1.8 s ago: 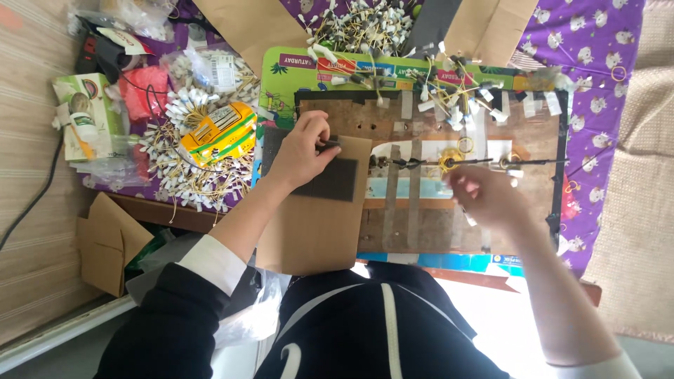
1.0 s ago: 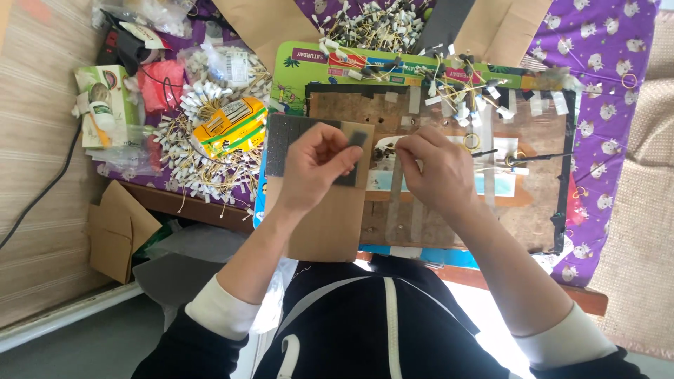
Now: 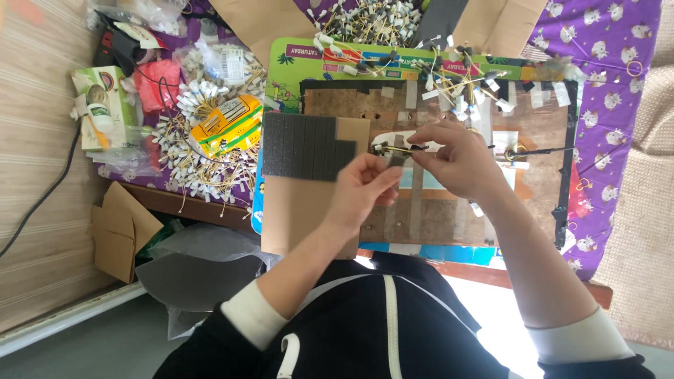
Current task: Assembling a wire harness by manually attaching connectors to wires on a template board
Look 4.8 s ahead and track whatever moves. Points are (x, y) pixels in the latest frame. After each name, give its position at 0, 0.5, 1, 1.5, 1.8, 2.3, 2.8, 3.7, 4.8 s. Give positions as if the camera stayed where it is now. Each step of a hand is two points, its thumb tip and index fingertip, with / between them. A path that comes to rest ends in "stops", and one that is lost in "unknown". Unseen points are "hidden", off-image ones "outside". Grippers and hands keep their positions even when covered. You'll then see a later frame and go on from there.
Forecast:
small gray foam pad: (397, 160) (401, 155) (403, 153) (409, 164) (414, 163) (417, 171) hidden hidden hidden
yellow wire with white connectors: (400, 149) (403, 149) (404, 149) (407, 164) (414, 169) (415, 173) hidden hidden hidden
small gray foam pad: hidden hidden hidden hidden hidden hidden hidden (344, 152) (401, 154)
yellow wire with white connectors: hidden hidden hidden hidden hidden hidden (469, 178) (396, 147) (404, 149)
left hand: (401, 173)/(391, 171) (404, 160)/(393, 167) (384, 150)/(409, 179) (418, 179)/(410, 144) (379, 138)/(396, 120) (432, 183)/(445, 148) (359, 128)/(368, 114) (355, 161)/(346, 147) (402, 158)/(389, 166)
right hand: (419, 155)/(410, 142) (420, 154)/(412, 146) (424, 143)/(415, 142) (428, 162)/(424, 164) (431, 168)/(426, 172) (433, 179)/(432, 189) (466, 180)/(464, 171) (401, 148)/(400, 148) (418, 154)/(415, 151)

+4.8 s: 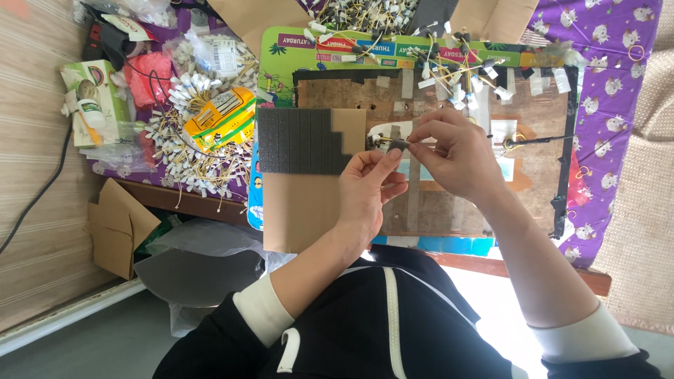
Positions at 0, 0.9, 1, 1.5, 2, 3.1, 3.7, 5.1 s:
small gray foam pad: (397, 146) (414, 160) (411, 159) (413, 156) hidden hidden hidden hidden
yellow wire with white connectors: (400, 141) (418, 151) (406, 153) (414, 158) hidden hidden hidden hidden
small gray foam pad: hidden hidden hidden hidden hidden (340, 149) (387, 148) (410, 153)
yellow wire with white connectors: hidden hidden hidden hidden (467, 180) (393, 141) (399, 141) (414, 149)
left hand: (398, 151)/(386, 159) (414, 147)/(424, 141) (418, 166)/(422, 136) (408, 158)/(413, 105) (391, 84)/(390, 67) (357, 190)/(345, 174) (379, 156)/(373, 149) (398, 140)/(416, 140)
right hand: (414, 146)/(412, 143) (428, 151)/(423, 152) (427, 150)/(424, 151) (429, 160)/(426, 162) (504, 131)/(496, 129) (397, 140)/(395, 140) (412, 144)/(411, 132) (425, 149)/(420, 152)

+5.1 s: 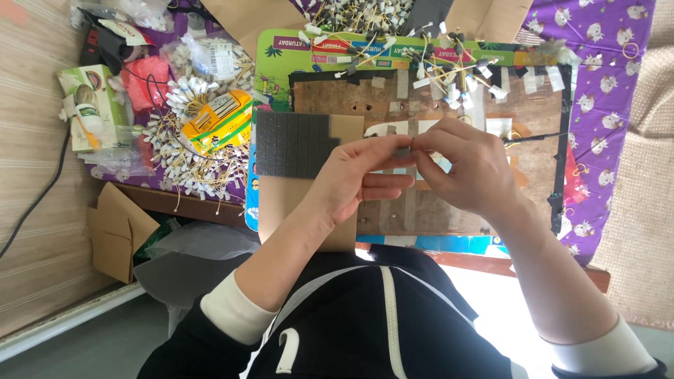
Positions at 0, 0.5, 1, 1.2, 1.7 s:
yellow wire with white connectors: (408, 147) (400, 158) (406, 110) hidden hidden
left hand: (391, 138)/(410, 139) (372, 124)/(394, 110) (401, 117)/(408, 97) (418, 50)/(429, 42) (431, 71)/(431, 59)
right hand: (419, 147)/(413, 150) (422, 156)/(418, 161) (436, 146)/(430, 140) (462, 165)/(462, 150) (442, 176)/(440, 165)

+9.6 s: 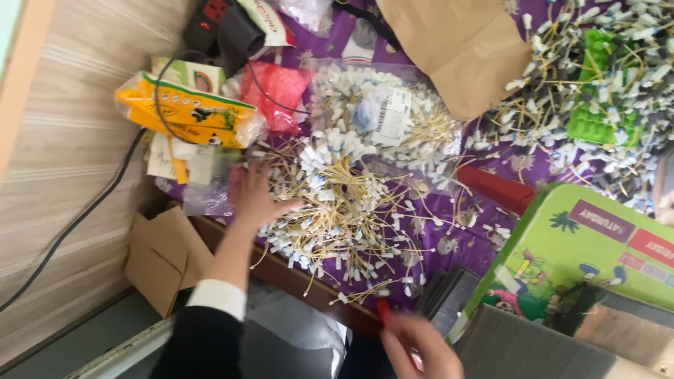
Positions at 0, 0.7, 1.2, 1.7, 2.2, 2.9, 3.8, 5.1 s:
large bunch of yellow wires with white connectors: (332, 211) (346, 207) (340, 210) (326, 272) outside outside outside outside
left hand: (312, 203)/(267, 161) (368, 241)/(326, 204) (349, 249)/(336, 226) (349, 349)/(334, 285) outside outside outside outside
right hand: (374, 338)/(381, 318) (357, 212)/(365, 233) (342, 264)/(362, 253) outside/(345, 342) unknown

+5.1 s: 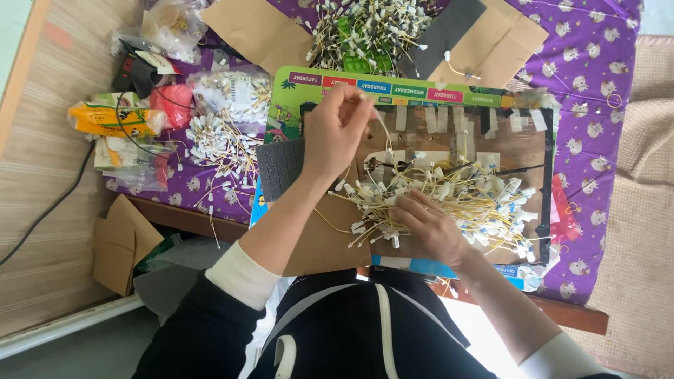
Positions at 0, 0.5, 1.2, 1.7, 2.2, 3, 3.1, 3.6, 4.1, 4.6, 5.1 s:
brown backing sheet with gray foam pads: (321, 211) (321, 211) (321, 211) (321, 211) (321, 211) (308, 207) (308, 207) (293, 196) stops
large bunch of yellow wires with white connectors: (442, 208) (418, 205) stops
yellow wire with white connectors: (382, 124) (385, 135) (332, 150) stops
yellow wire with white connectors: hidden hidden hidden (459, 166) (381, 161) (385, 164) (380, 164) (376, 162) (378, 162) (391, 166) (390, 165)
small gray foam pad: hidden hidden hidden hidden hidden (323, 151) (324, 151) (339, 144) (359, 134) (396, 178) (386, 172)
left hand: (370, 104)/(371, 107) (379, 137)/(381, 140) (369, 192)/(369, 194) (399, 218)/(401, 220) (399, 223)/(389, 210) (323, 181)/(322, 170) (326, 181)/(322, 174) (362, 157)/(339, 130) (361, 163)/(350, 141) (393, 188)/(383, 180) (384, 181)/(380, 180)
right hand: (403, 216)/(389, 212) (414, 182)/(413, 172) (409, 191)/(402, 184) (464, 167)/(461, 165) (387, 161)/(386, 159) (392, 165)/(392, 162) (386, 163)/(386, 160) (378, 164)/(385, 163) (387, 162)/(385, 161) (403, 167)/(392, 159) (398, 169)/(392, 162)

